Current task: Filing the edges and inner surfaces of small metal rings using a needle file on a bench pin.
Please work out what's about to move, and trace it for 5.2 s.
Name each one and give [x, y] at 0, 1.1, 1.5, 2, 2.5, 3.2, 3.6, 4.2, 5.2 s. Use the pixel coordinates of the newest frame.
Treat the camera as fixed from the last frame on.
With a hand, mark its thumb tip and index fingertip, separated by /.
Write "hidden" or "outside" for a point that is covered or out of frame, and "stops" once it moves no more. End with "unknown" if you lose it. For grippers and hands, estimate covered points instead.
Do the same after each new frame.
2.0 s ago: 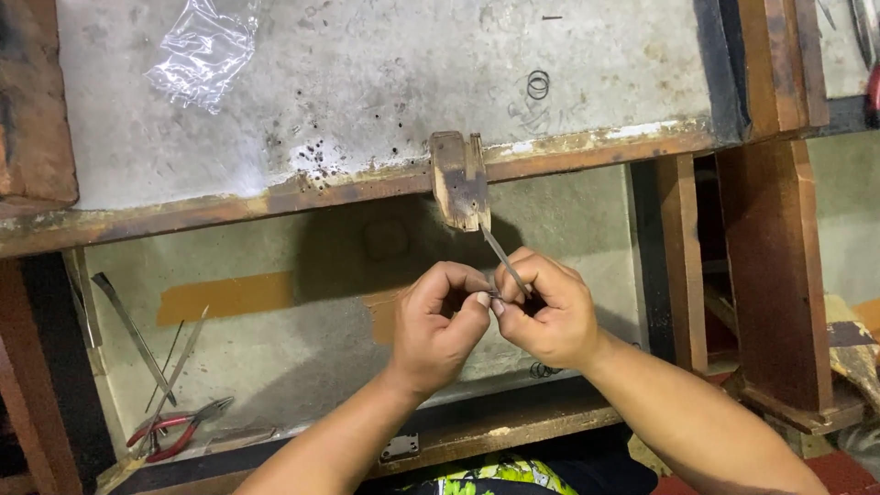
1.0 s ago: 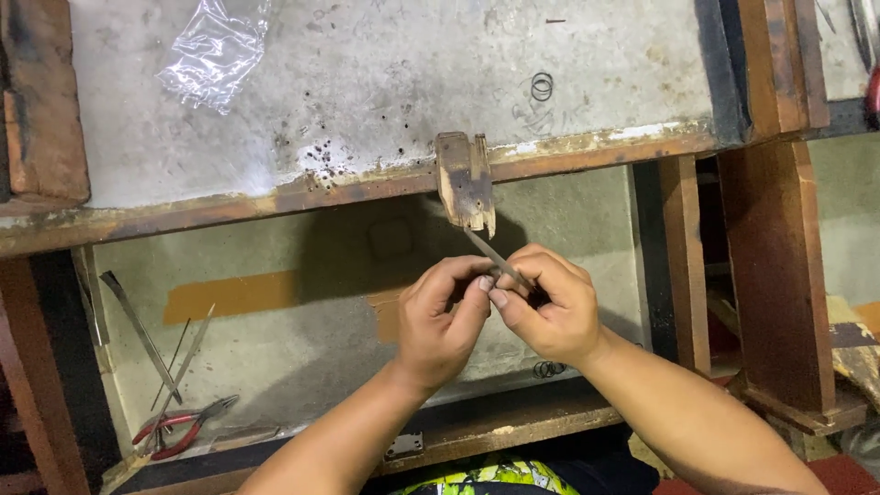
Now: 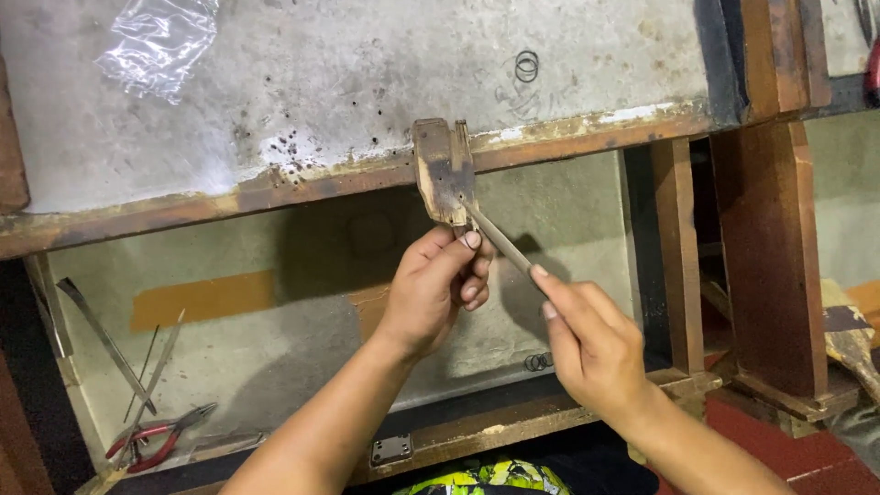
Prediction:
flat metal hand file: [506, 246] [518, 251] [521, 258] [514, 265] [477, 228] [477, 224] [492, 241] [459, 208] [516, 258]
left hand: [475, 239]/[486, 257] [471, 241]/[500, 260] [468, 239]/[486, 265] [469, 241]/[476, 274] stops
right hand: [550, 307]/[542, 274] [557, 307]/[554, 275] [560, 311]/[551, 274] [556, 317]/[545, 281] [531, 285]/[509, 251] [529, 280]/[507, 248] [532, 288]/[512, 257] [518, 267]/[492, 236] [556, 316]/[548, 276]

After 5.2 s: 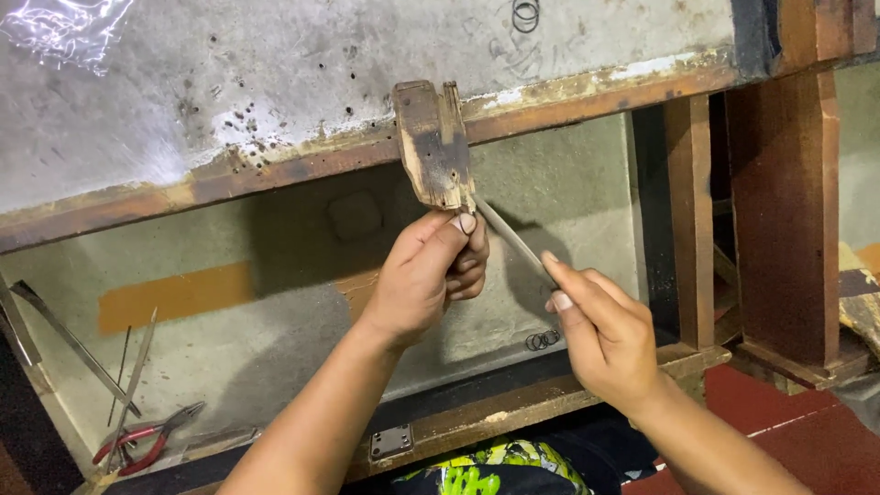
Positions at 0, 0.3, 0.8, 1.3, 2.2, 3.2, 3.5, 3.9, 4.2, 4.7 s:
flat metal hand file: [516, 241] [517, 245] [448, 185] [448, 186] [483, 215] [523, 249] [531, 254] [537, 252] [542, 253] [519, 248]
left hand: [472, 220]/[474, 257] [465, 219]/[475, 258] [466, 218]/[471, 264] [464, 219]/[466, 267] [463, 219]/[467, 265] [471, 221]/[480, 256] [471, 223]/[477, 259] [464, 224]/[480, 253] [470, 225]/[462, 266] [467, 223]/[491, 240]
right hand: [560, 302]/[552, 259] [562, 292]/[552, 257] [512, 240]/[491, 213] [516, 246]/[489, 219] [536, 270]/[514, 241] [563, 307]/[556, 274] [567, 311]/[564, 268] [565, 305]/[567, 272] [575, 298]/[578, 274] [578, 291]/[566, 271]

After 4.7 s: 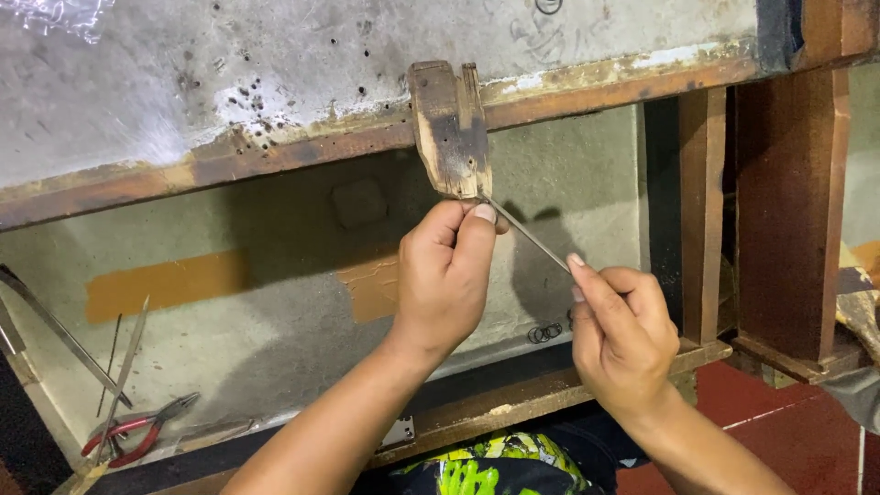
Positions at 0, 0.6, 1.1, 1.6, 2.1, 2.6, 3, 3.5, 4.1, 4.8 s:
flat metal hand file: [531, 238] [534, 240] [538, 224] [510, 219] [504, 212] [471, 186] [485, 196] [489, 193] [484, 192] [481, 159]
small dark metal ring: [485, 210] [488, 211] [489, 213] [489, 215] [491, 215] [490, 213] [490, 214] [490, 211] [485, 216] [506, 235]
left hand: [482, 211]/[505, 230] [483, 211]/[478, 255] [483, 215]/[475, 259] [484, 216]/[472, 258] [478, 218]/[488, 249] [479, 218]/[489, 244] [478, 218]/[491, 244] [481, 210]/[501, 234] [484, 221]/[498, 232] [497, 233]/[503, 258]
right hand: [589, 283]/[579, 262] [601, 285]/[584, 261] [600, 279]/[590, 254] [584, 270]/[563, 244] [569, 261]/[546, 241] [551, 236]/[526, 214] [557, 248]/[532, 224] [554, 247]/[536, 219] [556, 245]/[534, 219] [519, 221]/[509, 222]

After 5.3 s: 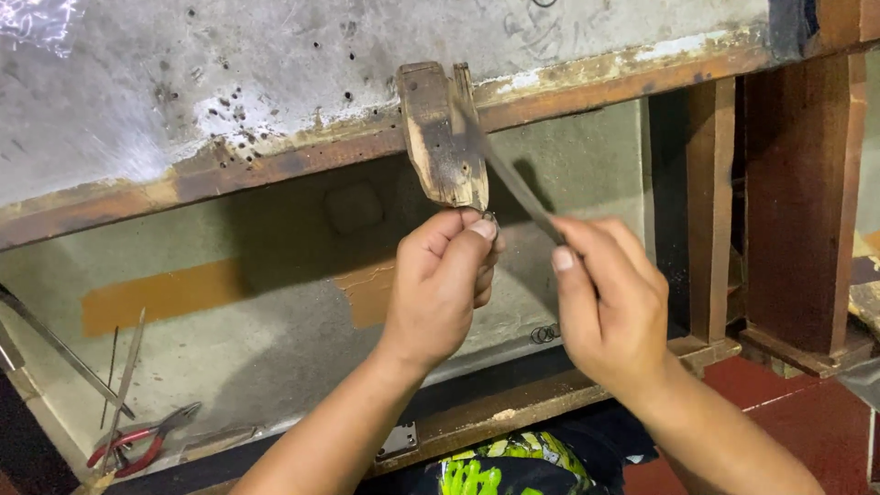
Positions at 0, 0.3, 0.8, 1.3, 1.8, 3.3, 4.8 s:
flat metal hand file: [512, 179] [525, 220] [522, 239] [507, 223] [490, 208] [443, 140] [511, 172]
left hand: [488, 227]/[489, 257] [476, 223]/[483, 259] [477, 216]/[462, 254] [476, 215]/[473, 250] [477, 215]/[480, 243] [476, 217]/[477, 242] [473, 230]/[473, 230]
right hand: [563, 254]/[549, 216] [579, 284]/[568, 252] [588, 286]/[571, 260] [580, 280]/[561, 253] [563, 269]/[546, 239] [527, 223]/[510, 187] [566, 256]/[550, 214]

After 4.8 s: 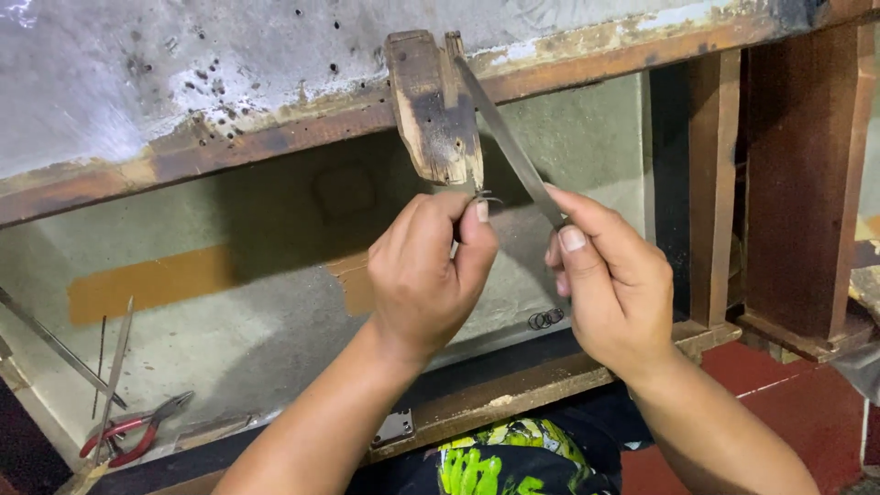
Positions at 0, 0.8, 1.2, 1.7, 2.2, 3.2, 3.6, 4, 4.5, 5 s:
flat metal hand file: [512, 148] [452, 116] [451, 116] [460, 175] [474, 168] [450, 172] [503, 191] [444, 176] [446, 171] [476, 179]
left hand: [472, 209]/[473, 209] [461, 199]/[453, 222] [463, 195]/[471, 194] [464, 194]/[473, 193] stops
right hand: [569, 236]/[552, 193] [494, 200]/[496, 192] [497, 203]/[499, 190] [543, 209]/[530, 177] [541, 191]/[524, 176] [522, 186]/[506, 181] [559, 205]/[540, 201] [515, 187]/[499, 184] [522, 188]/[505, 182] [543, 197]/[528, 188]

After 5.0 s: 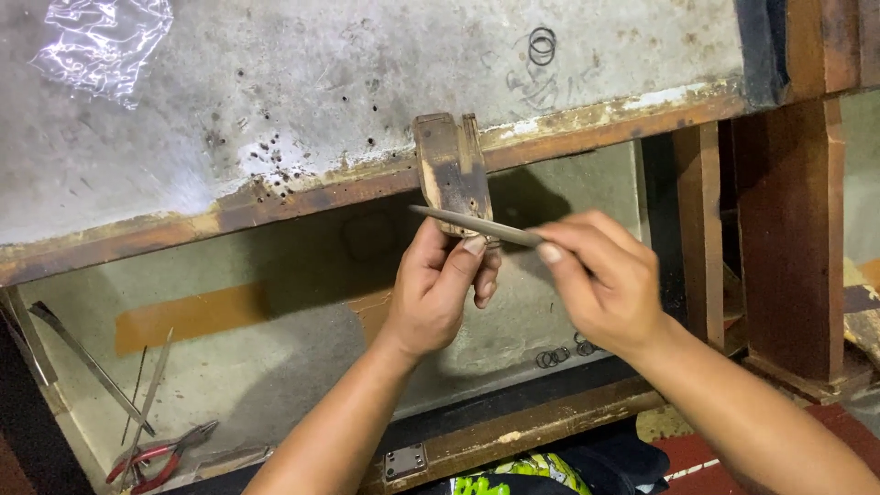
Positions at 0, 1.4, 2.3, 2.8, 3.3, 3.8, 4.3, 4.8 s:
flat metal hand file: [484, 227] [499, 233] [468, 219] [475, 224] [468, 223] [479, 221] [465, 222] [466, 223]
right hand: [543, 243]/[530, 236] [551, 250]/[537, 243] [531, 238]/[520, 231] [533, 241]/[522, 235] [532, 240]/[520, 233] [538, 242]/[526, 233] [525, 239]/[513, 232] [527, 239]/[515, 232]

